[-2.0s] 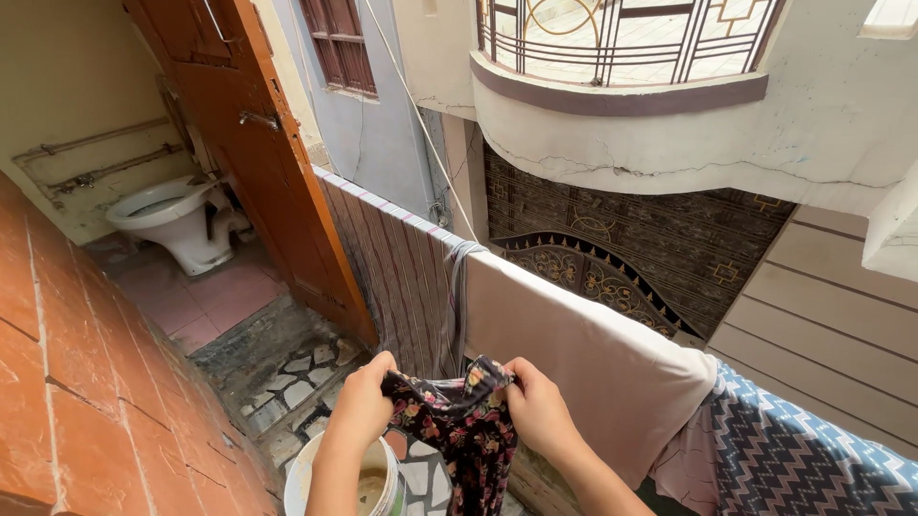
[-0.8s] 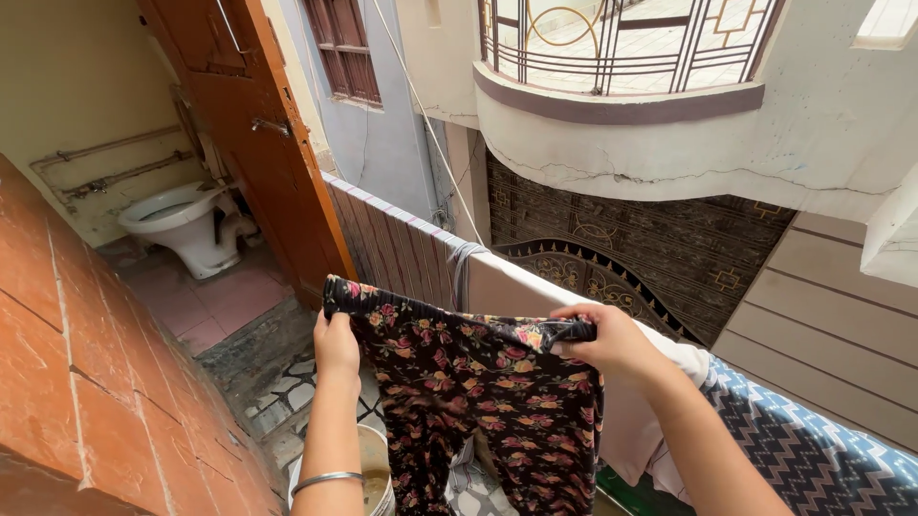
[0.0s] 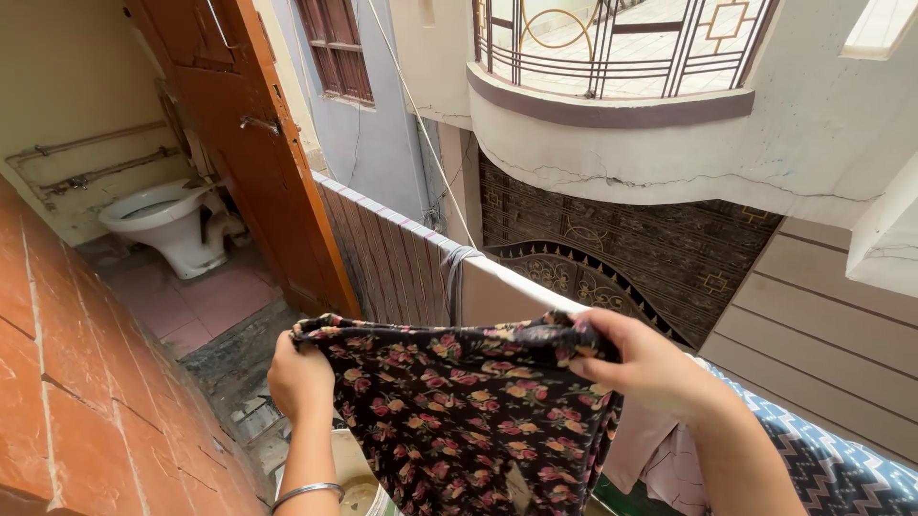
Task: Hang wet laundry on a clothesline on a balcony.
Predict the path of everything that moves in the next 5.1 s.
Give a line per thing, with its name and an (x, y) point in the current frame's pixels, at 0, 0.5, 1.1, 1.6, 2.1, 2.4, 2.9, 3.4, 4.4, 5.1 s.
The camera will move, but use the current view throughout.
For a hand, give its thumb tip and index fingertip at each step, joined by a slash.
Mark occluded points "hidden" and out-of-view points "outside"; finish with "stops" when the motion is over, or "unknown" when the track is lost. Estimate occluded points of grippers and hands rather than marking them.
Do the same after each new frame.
black floral pants: (466, 409) (470, 363) (517, 209) (506, 298) (520, 322) (520, 312) (520, 312) (520, 312) hidden hidden
left hand: (309, 335)/(316, 336) (317, 305)/(325, 309) (463, 124)/(427, 94) (460, 305)/(463, 299) (461, 339)/(458, 323) (485, 390)/(487, 397) (626, 480)/(630, 489) outside outside outside
right hand: (575, 354)/(576, 344) (616, 364)/(610, 369) (626, 139)/(675, 103) (514, 355)/(519, 353) (501, 387)/(507, 384) (486, 386)/(485, 390) (625, 485)/(620, 488) outside outside outside

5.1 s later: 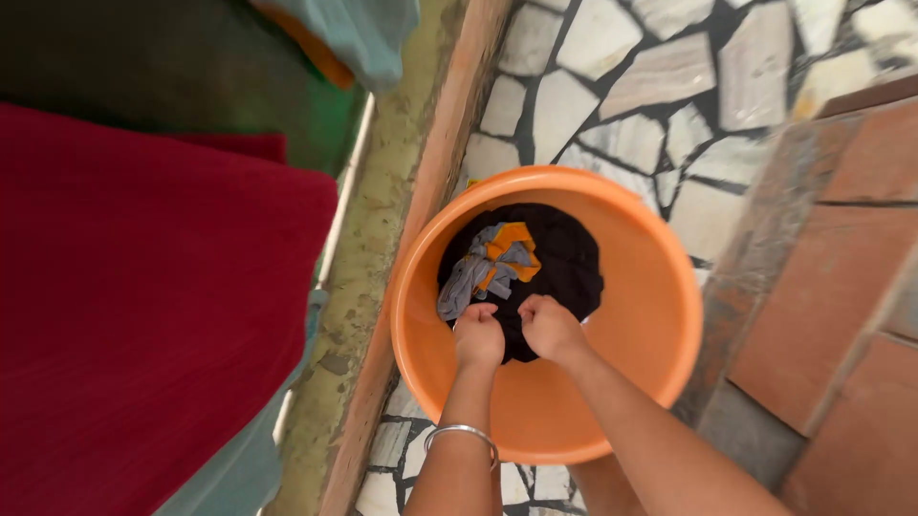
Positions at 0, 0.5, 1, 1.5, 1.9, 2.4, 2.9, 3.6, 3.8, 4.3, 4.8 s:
grey shirt with orange trim: (488, 264) (491, 266) (698, 455) hidden hidden hidden hidden hidden hidden hidden hidden
left hand: (484, 316)/(492, 312) (485, 310)/(481, 278) (583, 338)/(608, 343) unknown
right hand: (528, 315)/(522, 314) (494, 317)/(490, 325) (749, 401)/(727, 402) unknown

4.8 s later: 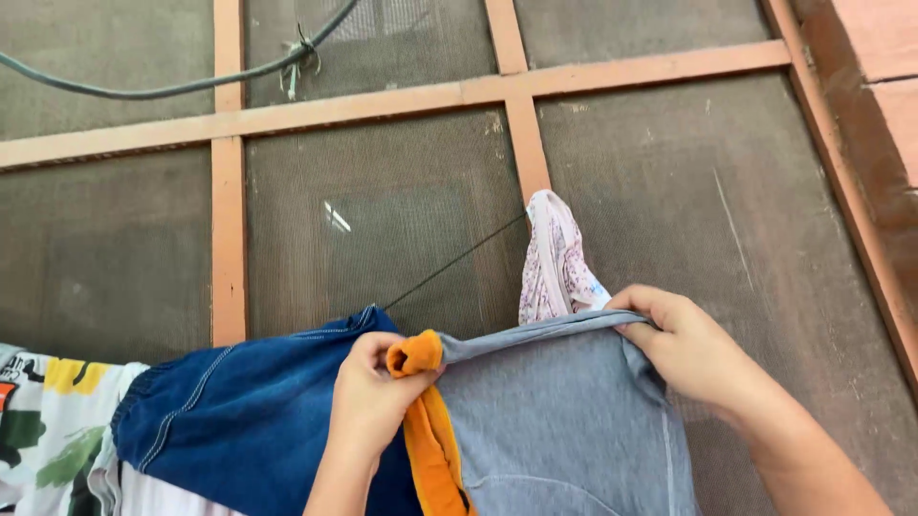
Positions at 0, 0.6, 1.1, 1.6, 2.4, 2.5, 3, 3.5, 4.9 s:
grey shirt with orange trim: (559, 423) (501, 332) (451, 351) (446, 366) (449, 389) (445, 389) (415, 359) (453, 376) (426, 373)
left hand: (444, 365)/(415, 354) (413, 262)/(378, 245) (385, 298)/(371, 250) (383, 301)/(375, 307) (369, 304)/(345, 312) (371, 313)/(355, 319) (275, 348)/(262, 344) (391, 301)/(364, 313) (339, 319)/(327, 330)
right hand: (618, 328)/(606, 324) (516, 199)/(511, 174) (445, 268)/(438, 228) (424, 270)/(459, 271) (413, 288)/(447, 286) (413, 286)/(446, 276) (459, 237)/(459, 234) (477, 221)/(503, 229) (445, 253)/(458, 241)

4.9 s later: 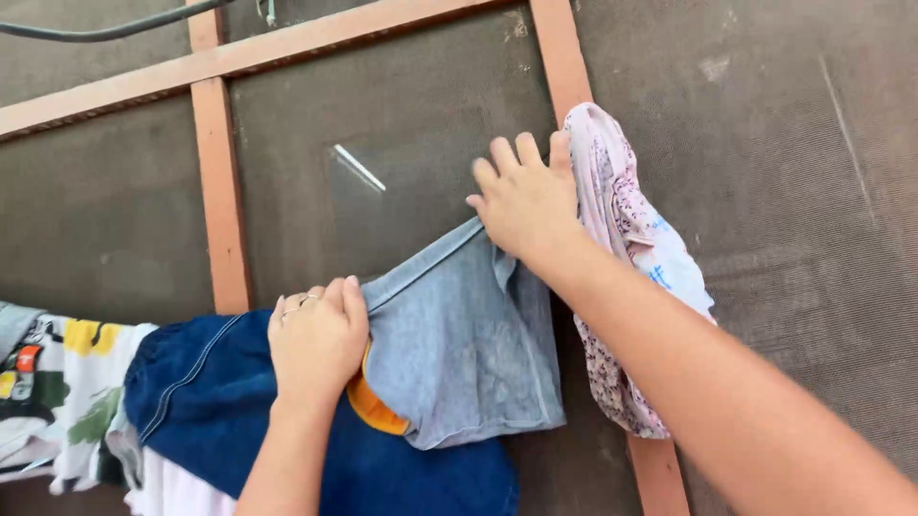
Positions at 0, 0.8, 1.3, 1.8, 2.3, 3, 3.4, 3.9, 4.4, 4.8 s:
left hand: (354, 284)/(345, 296) outside unknown
right hand: (475, 199)/(491, 183) outside unknown

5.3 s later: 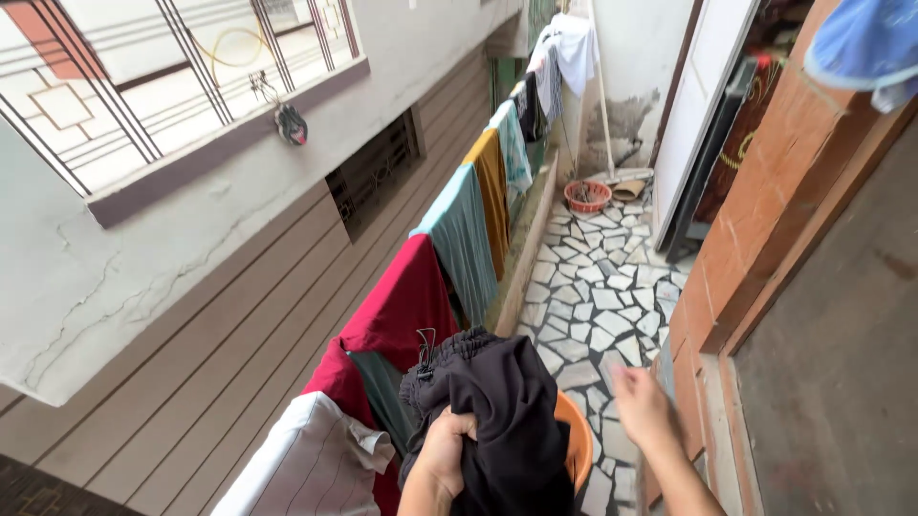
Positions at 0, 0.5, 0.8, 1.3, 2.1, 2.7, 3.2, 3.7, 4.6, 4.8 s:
black drawstring shorts: (495, 416) (465, 446) outside outside hidden hidden hidden hidden hidden hidden
left hand: (480, 427)/(482, 413) (391, 494)/(380, 475) outside/(343, 499) outside unknown
right hand: (609, 377)/(615, 384) (498, 370)/(461, 366) (382, 450)/(344, 487) outside unknown

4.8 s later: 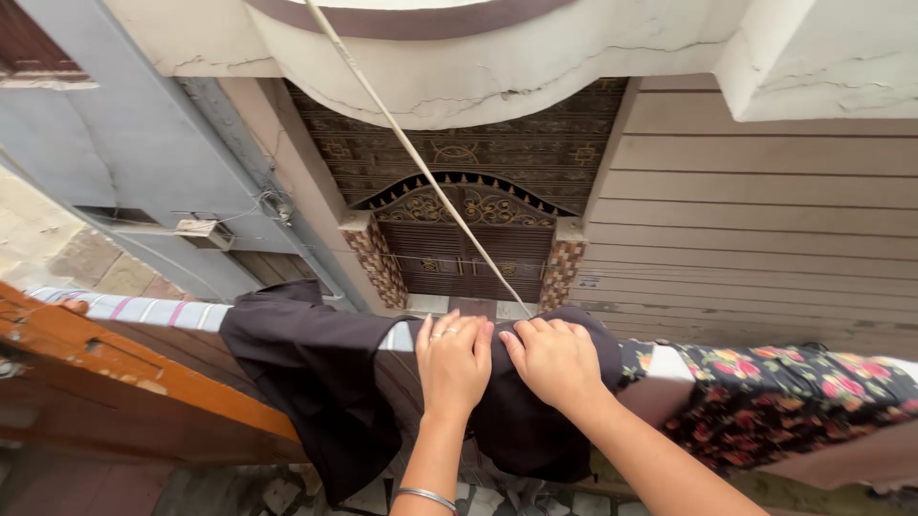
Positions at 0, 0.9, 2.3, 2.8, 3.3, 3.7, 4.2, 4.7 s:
black drawstring shorts: (402, 380) (506, 402) (619, 413) hidden hidden hidden hidden hidden
left hand: (477, 319)/(473, 313) (451, 363)/(419, 362) outside outside outside outside outside outside
right hand: (507, 335)/(523, 333) (635, 400)/(660, 404) outside outside outside outside outside outside

